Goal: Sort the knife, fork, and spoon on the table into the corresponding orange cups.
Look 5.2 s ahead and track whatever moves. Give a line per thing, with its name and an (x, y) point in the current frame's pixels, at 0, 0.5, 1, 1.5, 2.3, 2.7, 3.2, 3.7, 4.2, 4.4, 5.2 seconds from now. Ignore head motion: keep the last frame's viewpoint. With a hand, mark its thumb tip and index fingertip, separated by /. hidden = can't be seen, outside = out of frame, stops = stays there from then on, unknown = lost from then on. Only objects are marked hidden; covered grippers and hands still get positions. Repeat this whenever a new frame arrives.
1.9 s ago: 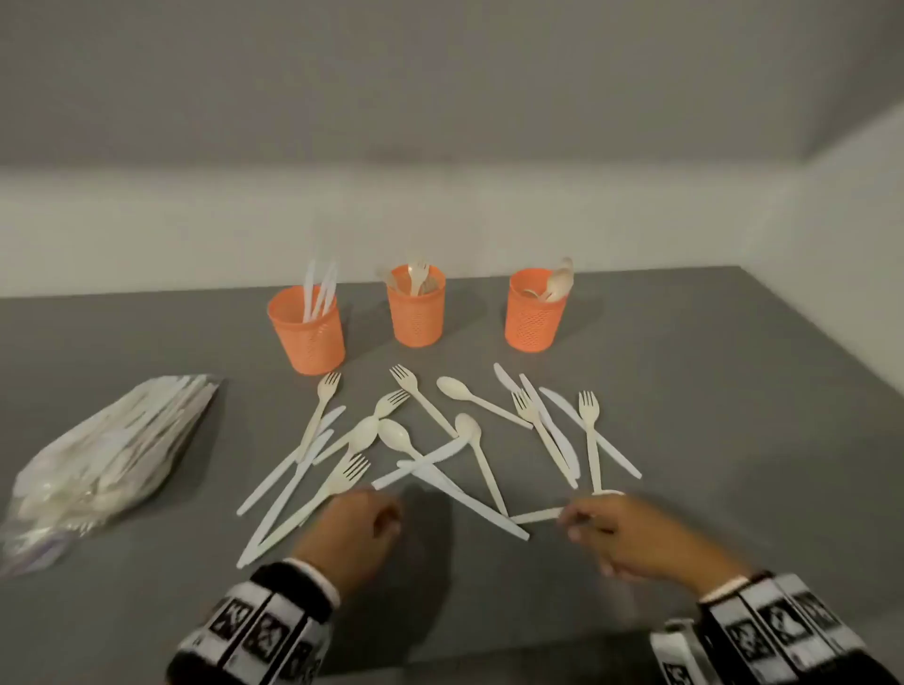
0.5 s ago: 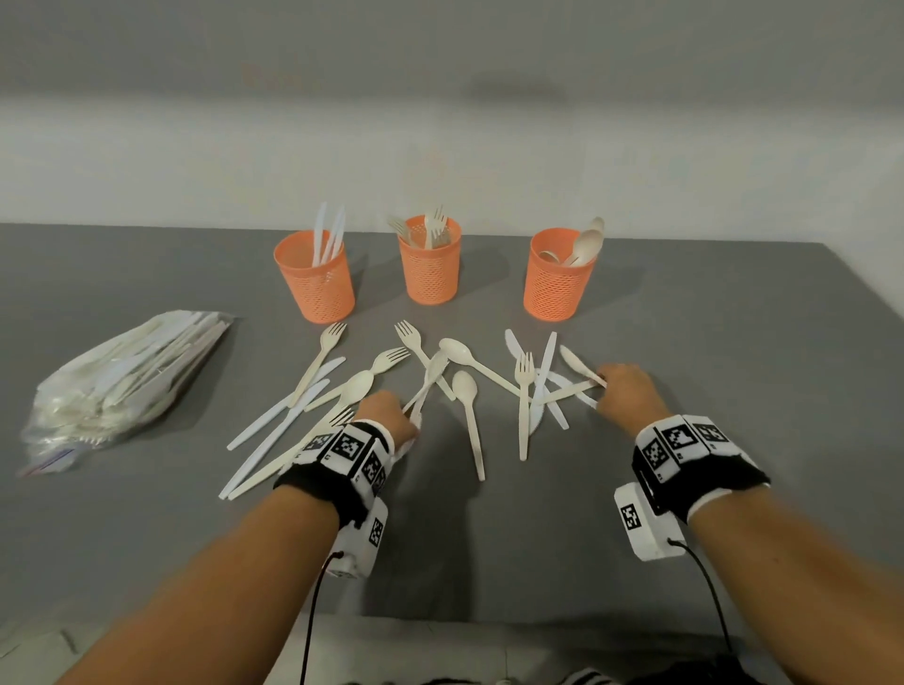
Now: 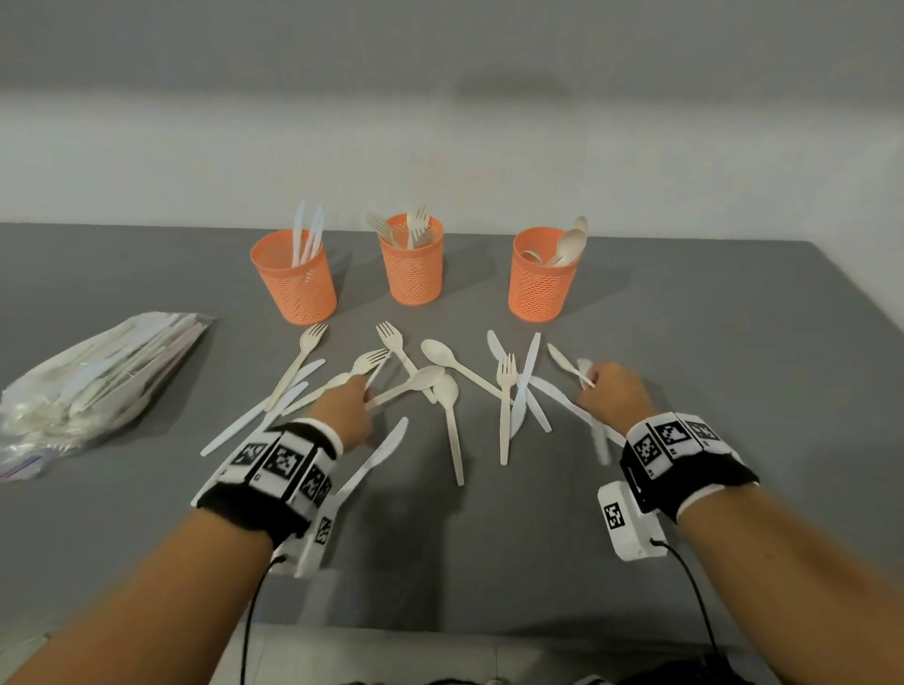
large bunch of white plastic cutlery: (393, 395) (409, 411) (397, 368) (408, 362) (346, 334) (311, 332) (284, 330) (289, 329) (271, 328) (262, 322) (282, 302)
cream plastic fork: (405, 360) (405, 360) (405, 360) (405, 360) (405, 360) (405, 360) (405, 360) (405, 360) (401, 354) (399, 352) (310, 294)
cream plastic spoon: (452, 424) (452, 424) (452, 424) (452, 424) (452, 424) (452, 424) (458, 382) (371, 327) (269, 320) hidden hidden
handful of white plastic cutlery: (576, 371) (524, 382) (497, 378) (505, 364) (367, 347) hidden hidden hidden hidden hidden hidden
left hand: (358, 407)/(366, 402) (391, 437)/(375, 433) (397, 403)/(390, 410) (438, 365)/(443, 387) (370, 313)/(381, 331) (338, 311)/(329, 318) (316, 312)/(308, 318) (332, 317)/(314, 328) (290, 307)/(297, 323) (292, 308)/(283, 326) (302, 280)/(325, 278)
right hand: (588, 395)/(589, 389) (492, 404)/(533, 405) (508, 404)/(519, 400) (528, 389)/(528, 383) (367, 370)/(361, 359) (463, 411)/(483, 402) (471, 398)/(484, 389) (380, 329)/(379, 322) (322, 342)/(310, 329) (416, 374)/(425, 369) (314, 313)/(328, 335)

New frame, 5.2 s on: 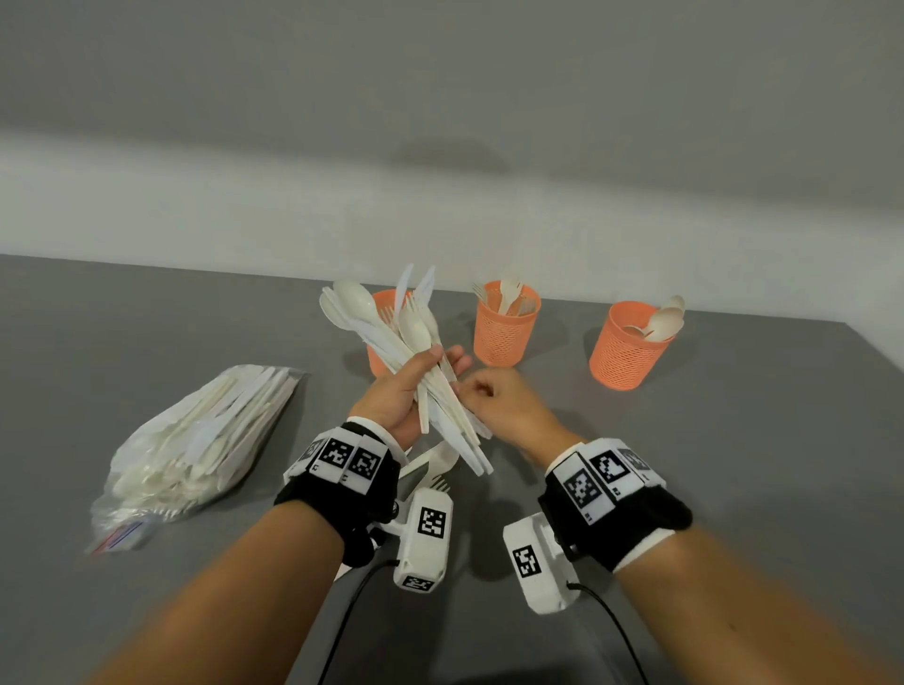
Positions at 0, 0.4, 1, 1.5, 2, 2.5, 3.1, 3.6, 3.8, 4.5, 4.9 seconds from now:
large bunch of white plastic cutlery: (412, 367) (405, 366) (408, 360) (406, 357) (360, 352) (302, 342) (329, 338) (347, 332) (368, 333) (373, 345) (359, 336)
white plastic knives: hidden hidden hidden (494, 422) (483, 422) (458, 298) (408, 300) stops
white plastic knife: hidden hidden hidden hidden hidden hidden hidden hidden hidden (445, 287) (493, 384)
left hand: (440, 348)/(458, 346) (431, 337)/(435, 336) (435, 328)/(432, 330) (432, 328)/(430, 328) (377, 319)/(382, 330) (329, 318)/(331, 323) (360, 324)/(359, 334) (379, 320)/(392, 327) (400, 307)/(413, 320) (392, 313)/(393, 323) (368, 300)/(377, 312)
right hand: (451, 381)/(463, 404) (443, 402)/(435, 391) (492, 439)/(488, 424) (484, 433)/(486, 450) (466, 428)/(456, 433) (449, 304)/(439, 311) (408, 258)/(424, 224) (368, 388)/(382, 361) (400, 370)/(406, 370) (496, 276)/(499, 284) (431, 357)/(440, 348)

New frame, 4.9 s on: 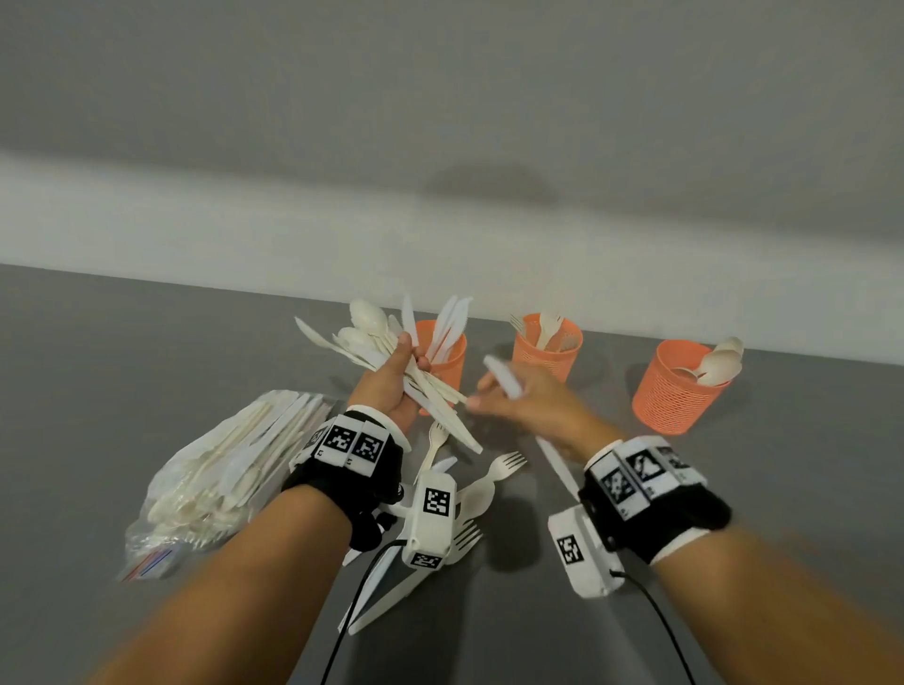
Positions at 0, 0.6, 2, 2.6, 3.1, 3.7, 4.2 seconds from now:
large bunch of white plastic cutlery: (395, 370) (373, 351) (395, 357) (428, 348) (485, 353) (541, 372) (552, 377)
white plastic knife: (534, 428) (499, 439) (450, 319) hidden hidden hidden hidden
bunch of cream plastic forks: hidden hidden hidden (498, 334) (507, 342) (606, 357) (580, 351)
left hand: (407, 333)/(416, 346) (382, 316)/(394, 334) (404, 331)/(440, 345) (444, 334)/(463, 337) (506, 396)/(535, 354) (566, 380)/(576, 381) (574, 406)/(588, 363)
right hand: (470, 397)/(479, 388) (448, 417)/(437, 422) (415, 384)/(431, 381) (484, 345)/(490, 346) (478, 345)/(504, 338) (608, 316)/(599, 326) (567, 365)/(574, 379)

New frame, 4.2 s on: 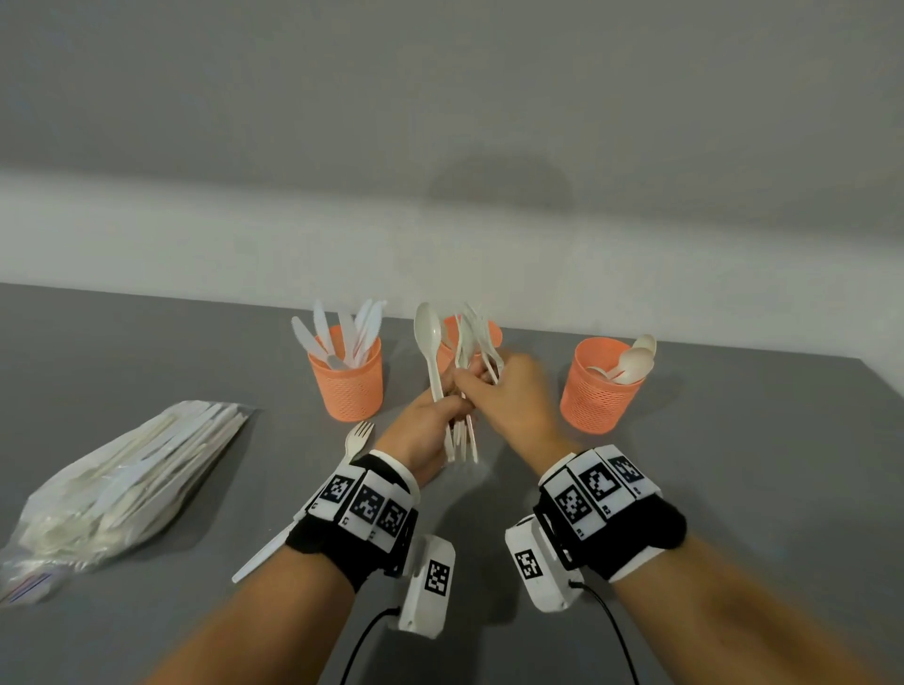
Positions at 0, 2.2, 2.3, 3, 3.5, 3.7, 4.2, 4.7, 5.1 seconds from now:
large bunch of white plastic cutlery: (446, 381) hidden hidden hidden (613, 357) stops
small bunch of plastic forks, knives and spoon: (332, 477) (332, 477) (332, 477) (332, 477) hidden hidden hidden hidden (415, 457)
pair of white plastic knives: (275, 548) (275, 548) (275, 548) (275, 548) hidden hidden hidden hidden (444, 498)
bunch of cream plastic forks: (483, 353) (466, 333) stops

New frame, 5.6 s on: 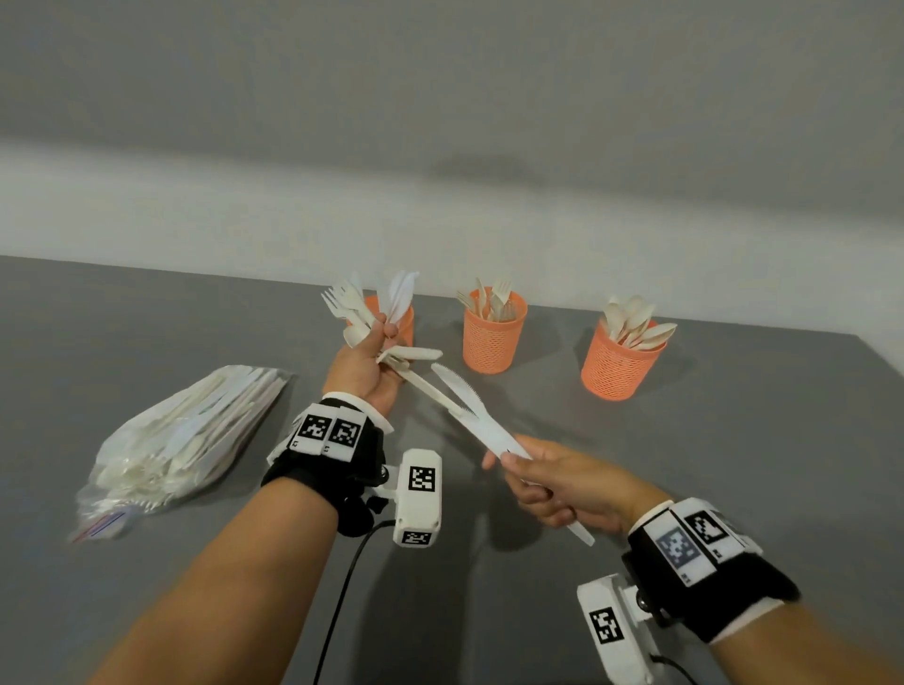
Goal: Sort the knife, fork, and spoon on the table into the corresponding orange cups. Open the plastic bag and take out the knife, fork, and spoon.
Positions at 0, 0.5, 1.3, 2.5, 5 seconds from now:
small bunch of plastic forks, knives and spoon: (388, 353) (316, 350) (322, 328) (439, 376) hidden
pair of white plastic knives: (501, 445) (454, 237) (398, 293) (398, 293) hidden
few cream plastic forks: (367, 328) (301, 322) (310, 302) (558, 231) (489, 301)
left hand: (384, 321)/(386, 317) (315, 322)/(320, 315) (320, 301)/(330, 304) (447, 323)/(463, 331) unknown
right hand: (499, 450)/(482, 463) (440, 248)/(425, 247) (334, 346)/(355, 338) (556, 220)/(553, 213) unknown

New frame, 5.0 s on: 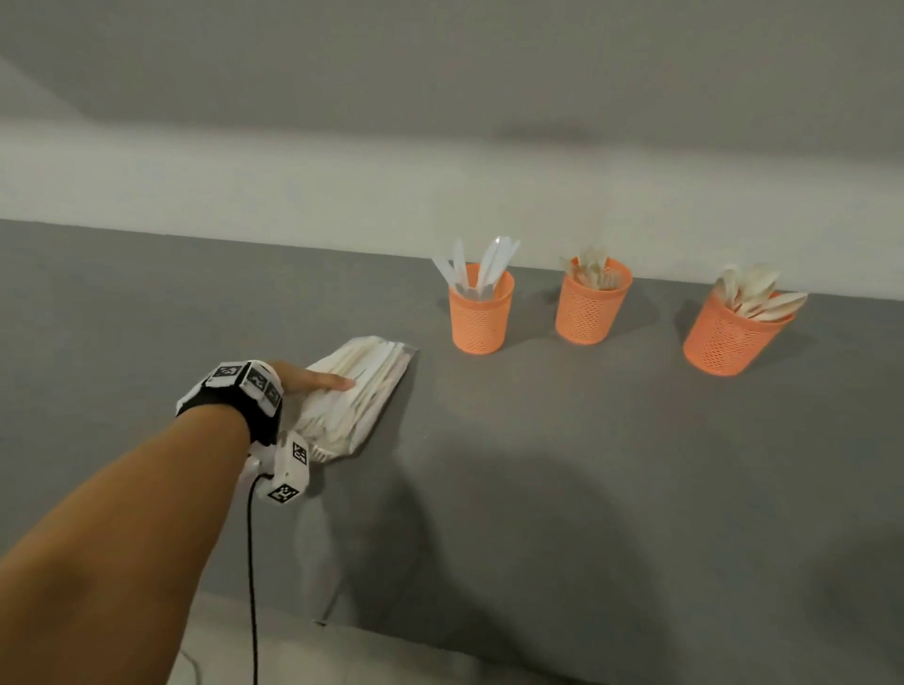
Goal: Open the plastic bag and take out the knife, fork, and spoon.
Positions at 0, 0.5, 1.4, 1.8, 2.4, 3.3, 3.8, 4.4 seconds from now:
clear zip bag of plastic cutlery: hidden hidden (534, 461) (528, 458) (537, 460) (563, 442) (555, 426) (556, 438)

